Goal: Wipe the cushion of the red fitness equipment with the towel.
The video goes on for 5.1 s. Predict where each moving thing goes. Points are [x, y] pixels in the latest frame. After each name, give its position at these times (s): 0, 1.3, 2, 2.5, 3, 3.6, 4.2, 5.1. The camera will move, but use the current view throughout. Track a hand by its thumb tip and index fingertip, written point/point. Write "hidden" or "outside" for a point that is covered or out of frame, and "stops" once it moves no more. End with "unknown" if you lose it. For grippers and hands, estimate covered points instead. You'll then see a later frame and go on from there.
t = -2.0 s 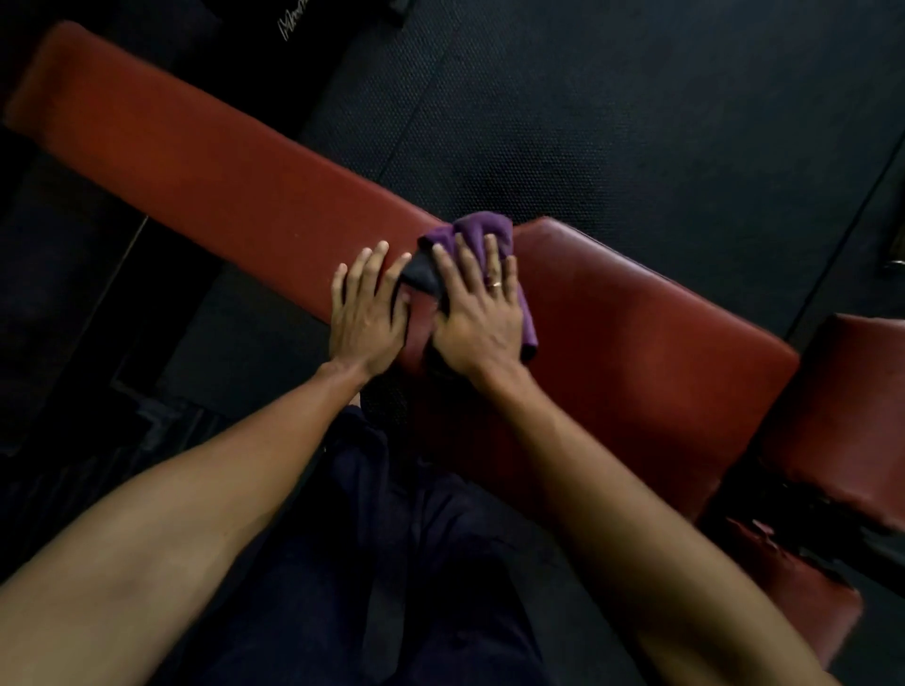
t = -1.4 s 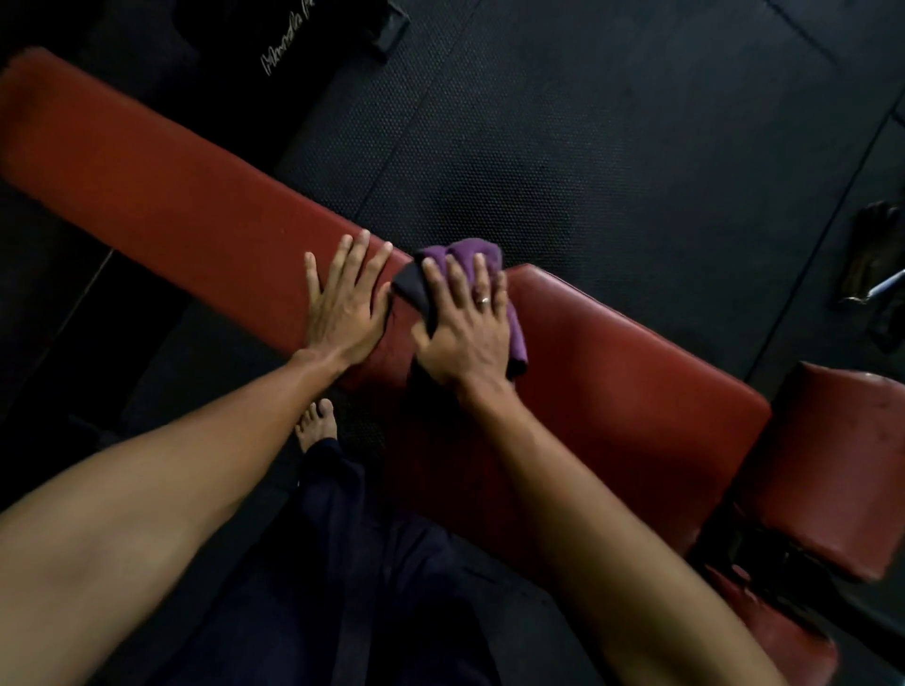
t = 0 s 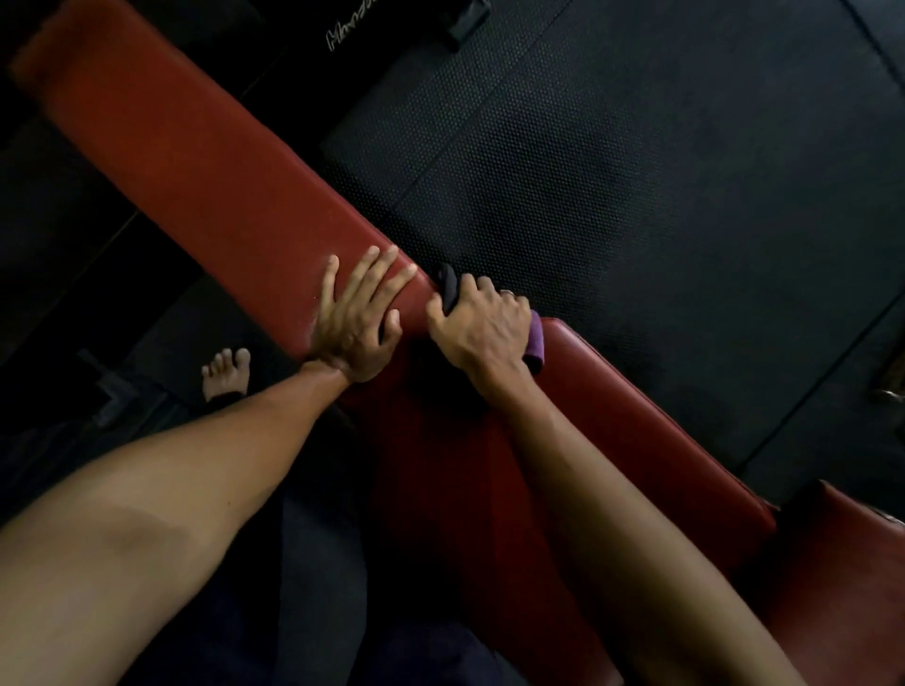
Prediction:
purple and black towel: [488, 328] [386, 384] [377, 390] [325, 322] [342, 337] [334, 317] [334, 313] [307, 218]
left hand: [392, 306]/[403, 262] [350, 324]/[369, 285] [292, 285]/[300, 244] [286, 262]/[300, 224] [288, 263]/[300, 224] [291, 264]/[299, 225] [277, 252]/[292, 218] [259, 187]/[269, 154]
right hand: [438, 303]/[467, 305] [338, 410]/[375, 356] [347, 431]/[378, 379] [294, 349]/[305, 300] [299, 351]/[326, 303] [290, 319]/[320, 268] [285, 325]/[312, 282] [254, 261]/[277, 200]

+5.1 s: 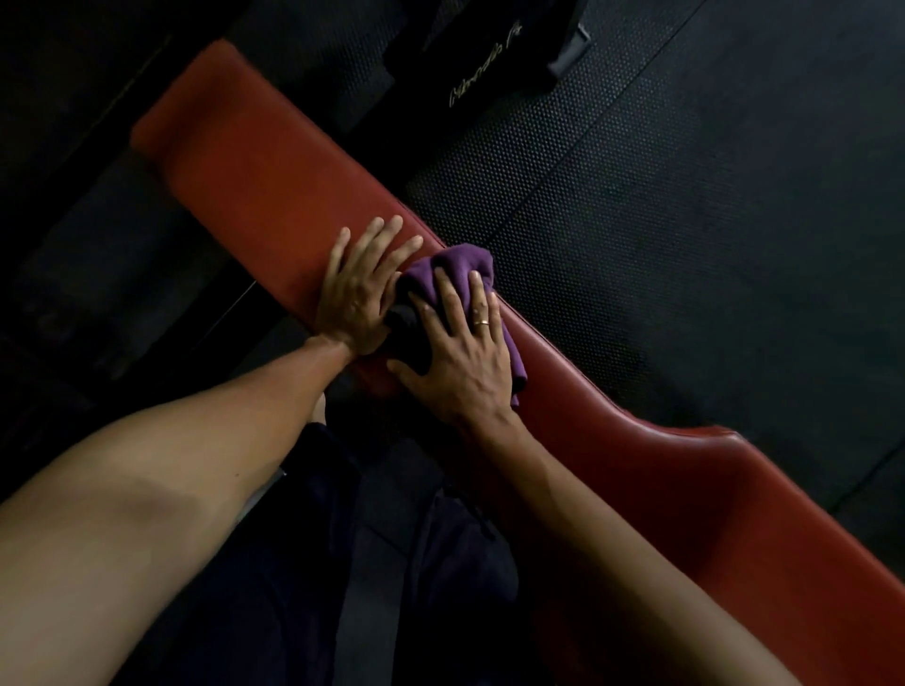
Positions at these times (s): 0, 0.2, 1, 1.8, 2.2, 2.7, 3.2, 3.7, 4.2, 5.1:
purple and black towel: [455, 311] [454, 301] [524, 332] [507, 325] [468, 386] [419, 377] [387, 346] [410, 370] [417, 276] [399, 290]
left hand: [400, 272]/[410, 237] [408, 281]/[405, 233] [393, 271]/[409, 230] [394, 273]/[410, 231] [390, 278]/[405, 237] [349, 288]/[353, 246] [309, 252]/[300, 212] [307, 252]/[301, 211] [304, 252]/[299, 210] [300, 250]/[295, 210]
right hand: [400, 358]/[423, 290] [401, 331]/[430, 266] [483, 305]/[513, 299] [464, 313]/[497, 286] [429, 425]/[450, 368] [394, 426]/[398, 369] [358, 375]/[356, 324] [381, 395]/[376, 346] [389, 272]/[414, 230] [356, 312]/[371, 263]

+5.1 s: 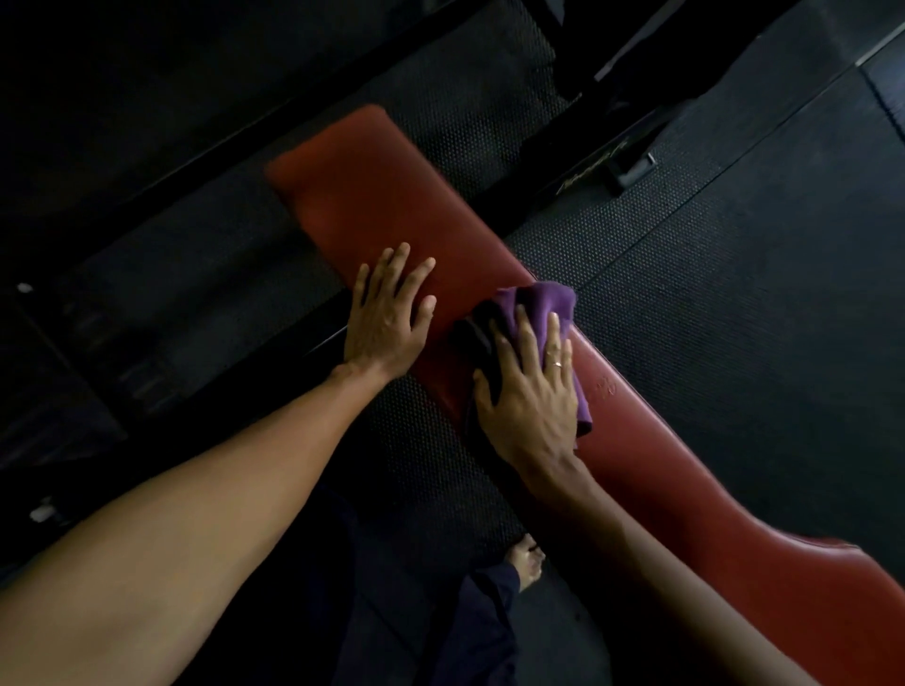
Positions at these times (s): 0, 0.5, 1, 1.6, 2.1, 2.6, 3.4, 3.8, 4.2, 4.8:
purple and black towel: [526, 351] [513, 288] [467, 253] [443, 238] [458, 244] [478, 247] [456, 224] [406, 172] [379, 150] [356, 149]
left hand: [427, 297]/[425, 259] [414, 273]/[408, 239] [388, 259]/[379, 225] [379, 250]/[365, 215] [384, 233]/[365, 201] [378, 233]/[362, 199] [373, 219]/[353, 188] [358, 205]/[331, 175] [357, 205]/[329, 172] [348, 202]/[310, 179]
right hand: [480, 366]/[497, 320] [487, 292]/[511, 248] [437, 257]/[450, 213] [415, 243]/[415, 202] [420, 247]/[415, 212] [450, 252]/[457, 207] [425, 238]/[408, 201] [385, 188]/[371, 151] [351, 164]/[336, 127] [329, 169]/[305, 139]

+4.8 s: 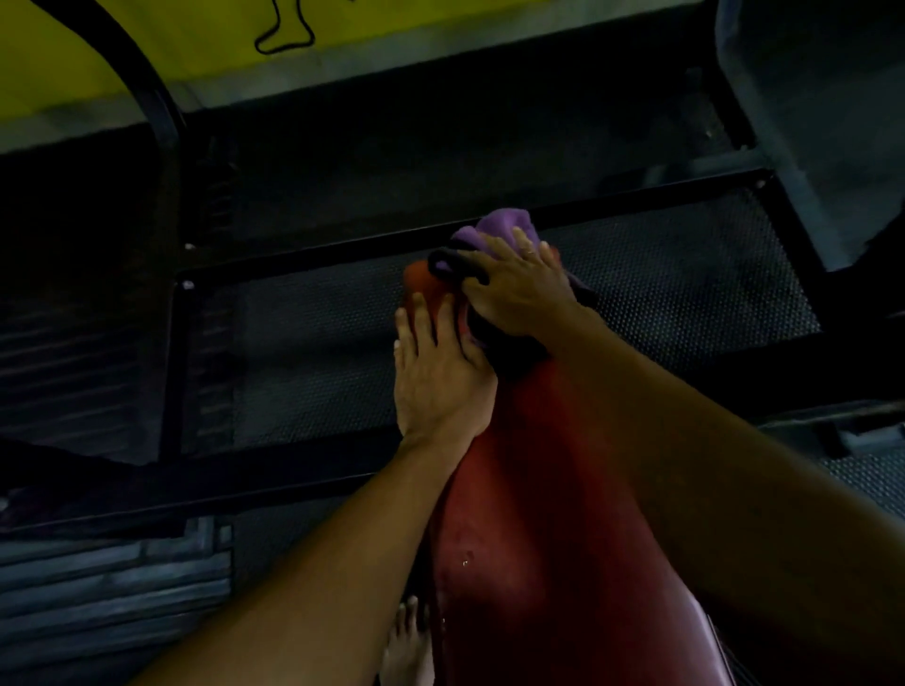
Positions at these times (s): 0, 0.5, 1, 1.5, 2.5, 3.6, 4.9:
purple and black towel: [506, 280] [463, 298] [446, 332] [496, 395] [524, 549] [460, 458] hidden
left hand: [466, 332]/[440, 292] [461, 363]/[412, 323] [454, 423]/[405, 380] [455, 465]/[414, 423] [442, 531]/[414, 471] [360, 588]/[356, 530] unknown
right hand: [467, 290]/[458, 252] [434, 310]/[411, 280] [411, 350]/[403, 329] [479, 415]/[443, 368] [471, 560]/[480, 479] [399, 503]/[407, 412] unknown

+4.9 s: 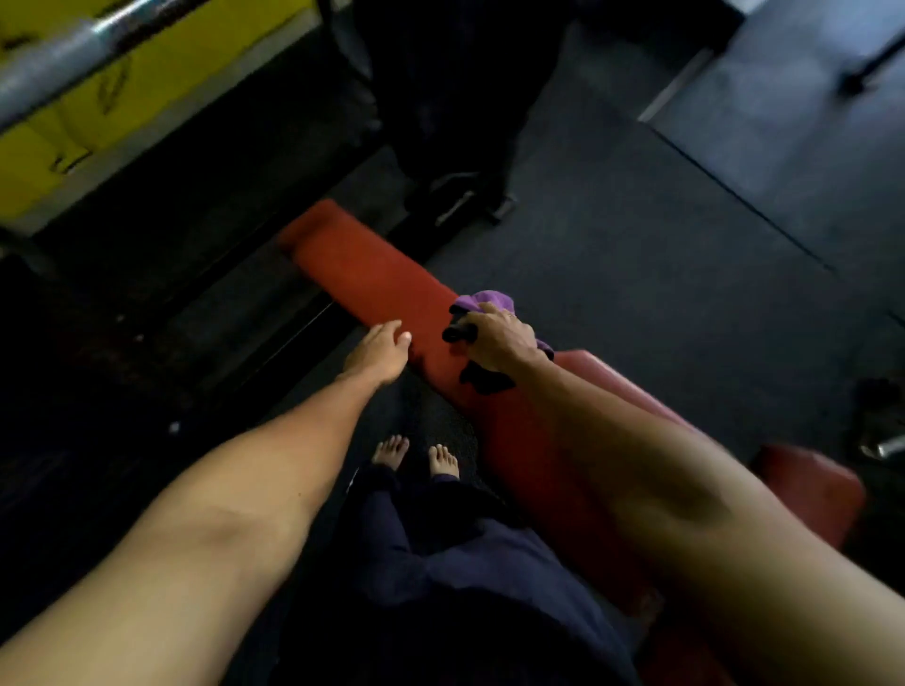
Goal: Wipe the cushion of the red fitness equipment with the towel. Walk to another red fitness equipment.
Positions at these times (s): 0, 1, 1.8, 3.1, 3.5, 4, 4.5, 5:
purple and black towel: [488, 337] outside outside outside outside outside outside outside
left hand: [407, 332]/[398, 321] [758, 599]/[723, 566] outside outside outside outside outside outside
right hand: [462, 349]/[454, 331] outside outside outside outside outside outside outside

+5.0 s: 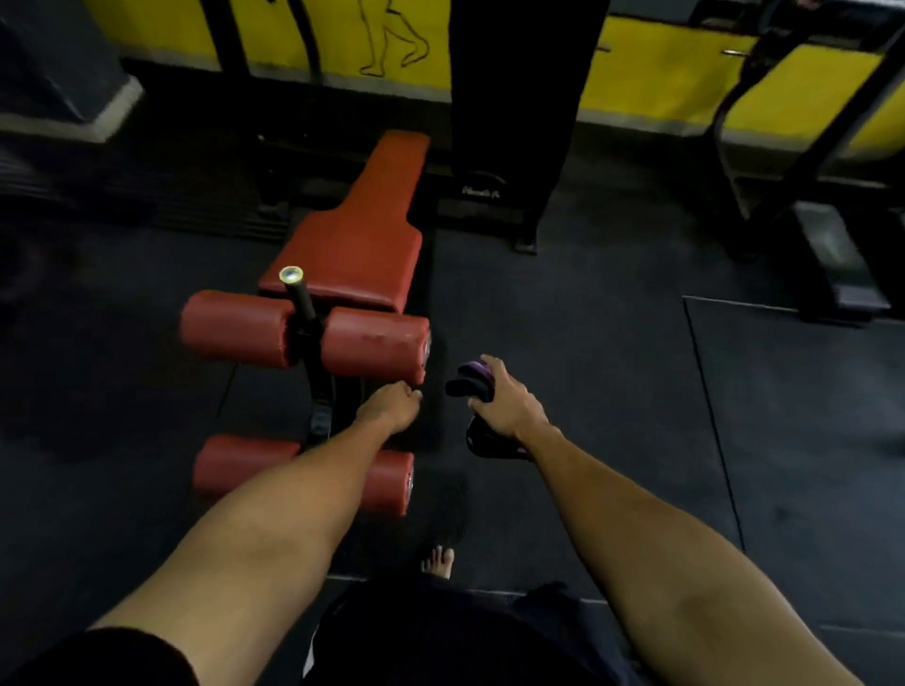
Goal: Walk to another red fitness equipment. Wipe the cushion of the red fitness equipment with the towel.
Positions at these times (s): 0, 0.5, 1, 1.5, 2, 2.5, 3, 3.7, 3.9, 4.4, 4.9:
purple and black towel: [486, 406] [465, 334] [419, 322] [406, 318] [352, 315] [397, 316] [378, 311] [358, 311] [377, 307] [366, 319] [396, 329]
left hand: [418, 391]/[410, 400] [406, 355]/[399, 368] [387, 365]/[389, 378] [383, 353]/[376, 362] [387, 357]/[375, 369] [368, 363]/[371, 378] [369, 372]/[380, 368] [368, 374]/[380, 366] [364, 371]/[376, 367] [371, 381]/[382, 378] [398, 380]/[399, 376]
right hand: [472, 401]/[483, 359] [454, 333]/[439, 305] [412, 328]/[386, 314] [426, 334]/[389, 326] [356, 331]/[330, 332] [413, 335]/[386, 339] [380, 321]/[352, 314] [360, 322]/[333, 322] [379, 314]/[351, 305] [383, 336]/[359, 348] [420, 348]/[398, 356]

